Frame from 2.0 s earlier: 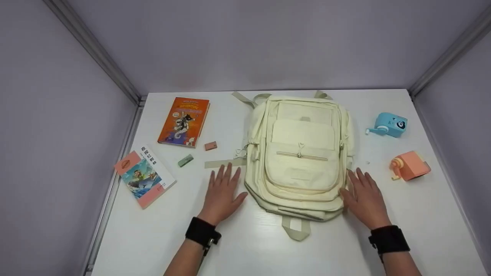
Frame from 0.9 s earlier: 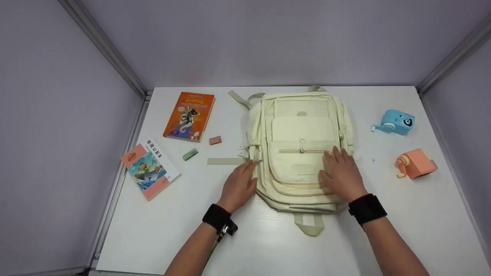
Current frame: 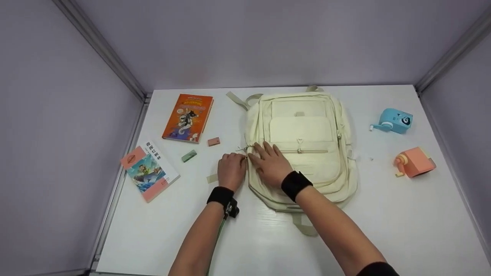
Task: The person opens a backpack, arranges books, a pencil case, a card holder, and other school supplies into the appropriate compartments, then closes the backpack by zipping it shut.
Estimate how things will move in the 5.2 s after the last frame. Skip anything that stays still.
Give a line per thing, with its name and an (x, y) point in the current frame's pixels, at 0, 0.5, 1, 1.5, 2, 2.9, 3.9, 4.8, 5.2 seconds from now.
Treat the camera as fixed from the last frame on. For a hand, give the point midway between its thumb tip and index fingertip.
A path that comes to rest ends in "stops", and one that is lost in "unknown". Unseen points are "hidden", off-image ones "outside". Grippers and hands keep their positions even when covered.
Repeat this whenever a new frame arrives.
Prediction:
left hand: (247, 157) (245, 161) (246, 168) (246, 175) (247, 175) (247, 174) (248, 185) stops

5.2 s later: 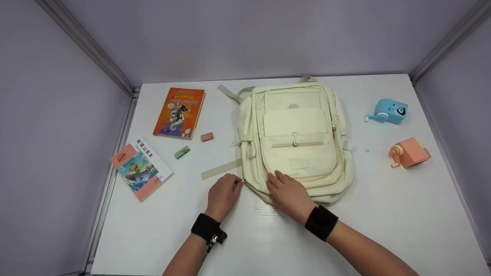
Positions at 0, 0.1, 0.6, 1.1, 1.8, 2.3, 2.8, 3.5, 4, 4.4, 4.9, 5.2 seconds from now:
left hand: (243, 181) (243, 182) (244, 183) (243, 183) (243, 183) (249, 187) (247, 184) (251, 188) (261, 190) stops
right hand: (269, 187) (270, 185) (271, 182) (271, 187) (264, 183) (264, 183) (270, 189) (272, 184) (268, 186) (281, 188) (289, 186) (289, 185)

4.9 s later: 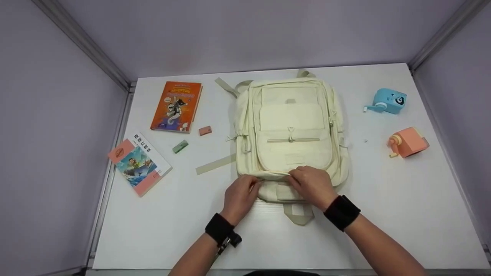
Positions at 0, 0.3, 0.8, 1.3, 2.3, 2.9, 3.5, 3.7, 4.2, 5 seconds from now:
left hand: (261, 182) (263, 183) (272, 183) (274, 183) (278, 182) (289, 184) (287, 185) (288, 183) (300, 185) (302, 185)
right hand: (288, 178) (288, 176) (284, 176) (283, 177) (297, 175) (296, 177) (309, 179) (309, 176) (306, 176) (306, 185)

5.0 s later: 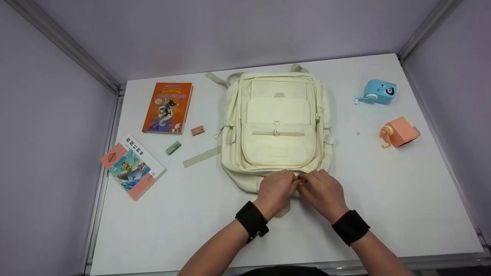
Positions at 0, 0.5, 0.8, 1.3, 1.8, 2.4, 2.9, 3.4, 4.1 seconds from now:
left hand: (296, 181) (288, 168) (286, 170) (284, 171) (285, 173) (305, 173) (305, 168) stops
right hand: (299, 180) (300, 178) (303, 178) (309, 178) (322, 177) (319, 176) (330, 172) (333, 166) (335, 156)

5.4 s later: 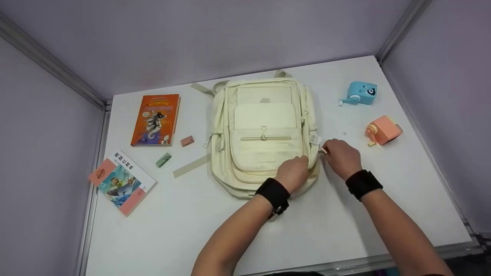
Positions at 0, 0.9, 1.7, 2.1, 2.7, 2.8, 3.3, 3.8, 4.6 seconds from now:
left hand: (305, 167) (304, 167) (302, 166) (303, 165) (298, 177) (289, 181) (254, 179) (250, 168) (247, 141)
right hand: (323, 151) (321, 134) (324, 133) (320, 137) (304, 173) (305, 174) (300, 178) (289, 179) (290, 150)

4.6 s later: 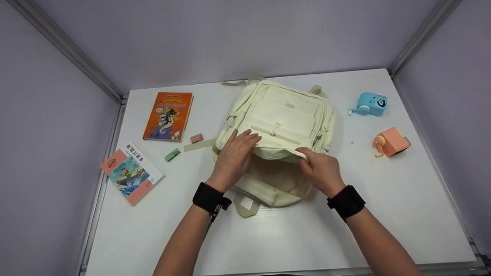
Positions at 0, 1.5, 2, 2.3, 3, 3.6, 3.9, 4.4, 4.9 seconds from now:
pink and white paperback book: (132, 172) (143, 174) (147, 172) (148, 172) (147, 174) (148, 166) (185, 170) (240, 176) (261, 162)
left hand: (256, 142) (171, 174) (150, 180) (149, 182) (135, 185) (133, 172) (168, 171) (225, 168) (252, 150)

